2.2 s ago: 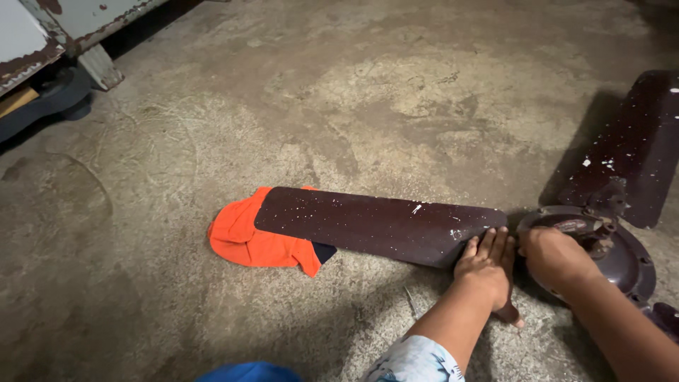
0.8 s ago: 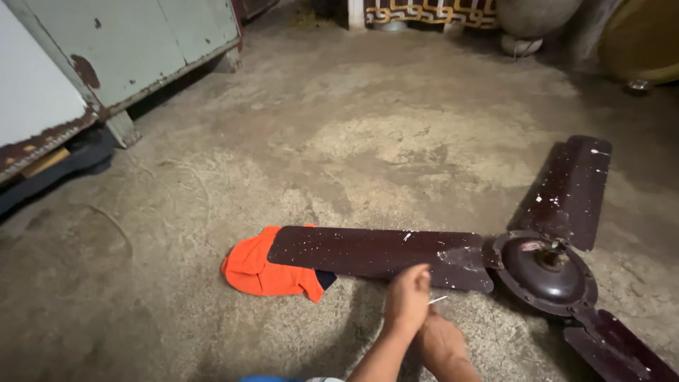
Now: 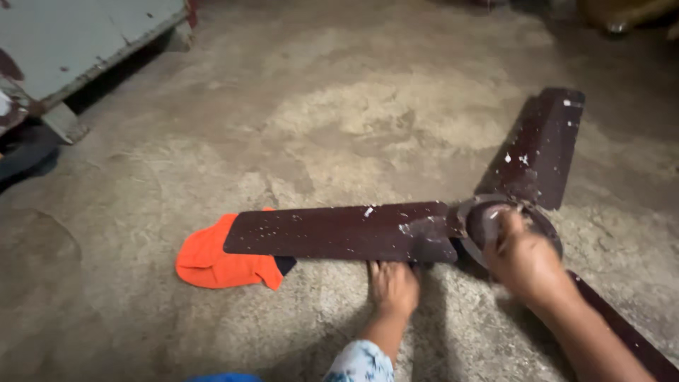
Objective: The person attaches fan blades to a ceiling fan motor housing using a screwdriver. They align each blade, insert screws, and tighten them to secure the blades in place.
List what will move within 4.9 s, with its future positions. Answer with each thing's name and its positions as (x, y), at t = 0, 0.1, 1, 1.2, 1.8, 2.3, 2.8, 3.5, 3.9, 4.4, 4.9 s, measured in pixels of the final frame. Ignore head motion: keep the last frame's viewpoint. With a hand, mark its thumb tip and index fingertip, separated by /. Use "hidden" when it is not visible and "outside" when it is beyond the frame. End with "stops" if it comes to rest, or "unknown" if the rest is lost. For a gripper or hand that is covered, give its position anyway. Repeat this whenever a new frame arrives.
clear-handled screwdriver: (499, 228) (508, 213) (497, 207) (506, 208) (480, 199) (480, 196) (472, 195) (466, 202) (465, 207) stops
left hand: (417, 266)/(401, 257) (415, 260)/(405, 250) (424, 270)/(407, 260) (424, 333)/(433, 313) (426, 291)/(404, 247) stops
right hand: (502, 245)/(505, 239) (508, 227)/(517, 204) (501, 208)/(517, 187) (506, 207)/(524, 183) (479, 199)/(495, 176) (484, 193)/(486, 180) (481, 200)/(486, 183) (470, 202)/(473, 189) (476, 206)/(472, 197) (469, 207)/(468, 201) (475, 207)/(468, 204)

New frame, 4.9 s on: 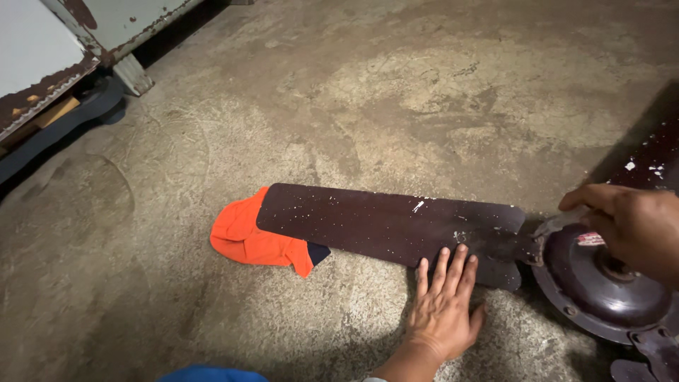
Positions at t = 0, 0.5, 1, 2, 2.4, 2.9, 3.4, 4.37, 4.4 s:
clear-handled screwdriver: (567, 221) (568, 222) (553, 223) (518, 290) (506, 314) stops
left hand: (485, 310)/(469, 256) (485, 309)/(470, 255) (476, 298)/(469, 253) (465, 279)/(490, 252) stops
right hand: (579, 218)/(567, 212) (580, 213)/(570, 209) (585, 227)/(558, 208) (556, 275)/(567, 273) (559, 247)/(556, 231) (547, 235)/(541, 223) (546, 237)/(541, 231) stops

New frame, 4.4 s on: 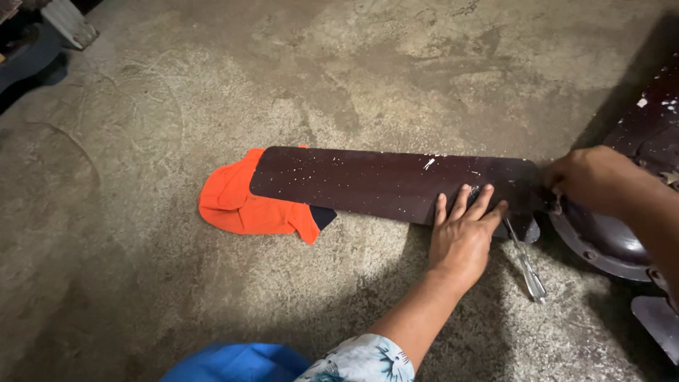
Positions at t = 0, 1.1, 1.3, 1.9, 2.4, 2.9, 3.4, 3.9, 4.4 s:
clear-handled screwdriver: (527, 266) (527, 266) (527, 266) (538, 250) (614, 184) (593, 180) (589, 177) (584, 175) (578, 179)
right hand: (559, 189)/(553, 183) (555, 185)/(562, 187) (555, 183)/(564, 182) (546, 269)/(547, 269) (639, 186)/(621, 182) (623, 166)/(586, 176) (614, 164)/(612, 162) (595, 170)/(600, 170) (599, 179)/(583, 171)

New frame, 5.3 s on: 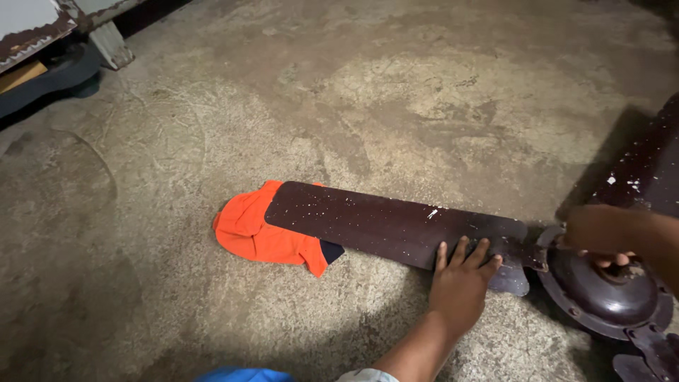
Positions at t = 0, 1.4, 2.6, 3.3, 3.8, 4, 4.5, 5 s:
clear-handled screwdriver: (568, 246) (557, 243) (576, 256) (564, 256) (558, 257) (559, 254) (564, 255) (565, 255)
right hand: (566, 246)/(574, 241) (569, 238)/(574, 239) (585, 261)/(580, 259) (575, 243)/(553, 245) (566, 248)/(566, 260) (569, 247)/(568, 255) (573, 239)/(560, 247) (580, 240)/(562, 252)

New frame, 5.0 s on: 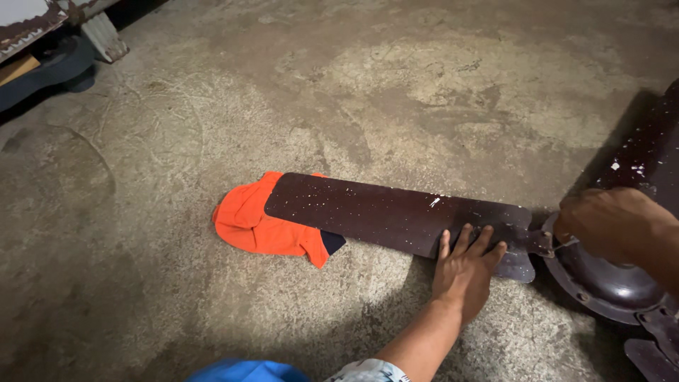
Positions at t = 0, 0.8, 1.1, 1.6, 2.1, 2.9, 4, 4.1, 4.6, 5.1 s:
clear-handled screwdriver: (570, 243) (551, 248) (566, 249) (570, 250) (569, 251) (570, 259) (503, 304) stops
left hand: (469, 275)/(504, 243) (464, 273)/(495, 246) (472, 275)/(497, 247) (470, 271)/(498, 246) (472, 271)/(497, 245) (472, 269)/(499, 245) (505, 254)/(500, 240) (526, 230)/(520, 220) (559, 234)/(546, 226) (546, 231)/(541, 226)
right hand: (585, 228)/(566, 240) (559, 235)/(558, 243) (568, 239)/(572, 249) (570, 251)/(554, 249) (567, 252)/(558, 254) (579, 253)/(584, 268) (503, 318)/(530, 284) (504, 318)/(526, 286) stops

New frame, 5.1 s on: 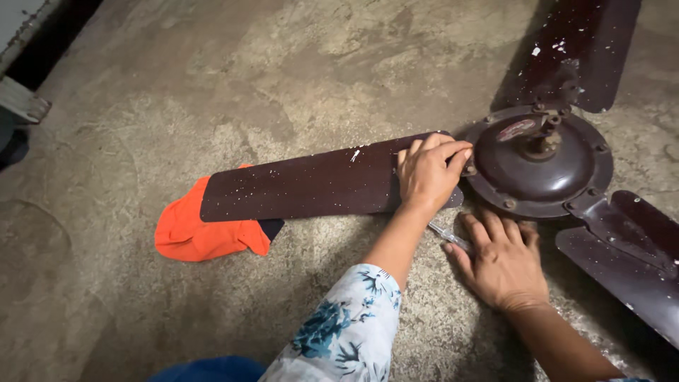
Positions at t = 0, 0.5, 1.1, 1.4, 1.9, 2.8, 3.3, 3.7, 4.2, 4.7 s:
left hand: (471, 152)/(468, 148) (471, 157)/(460, 152) (470, 153)/(466, 147) (467, 150)/(467, 142) (474, 156)/(465, 153) (472, 154)/(463, 152) (471, 154)/(459, 145) (481, 181)/(460, 151) (476, 175)/(463, 147) (480, 184)/(472, 169)

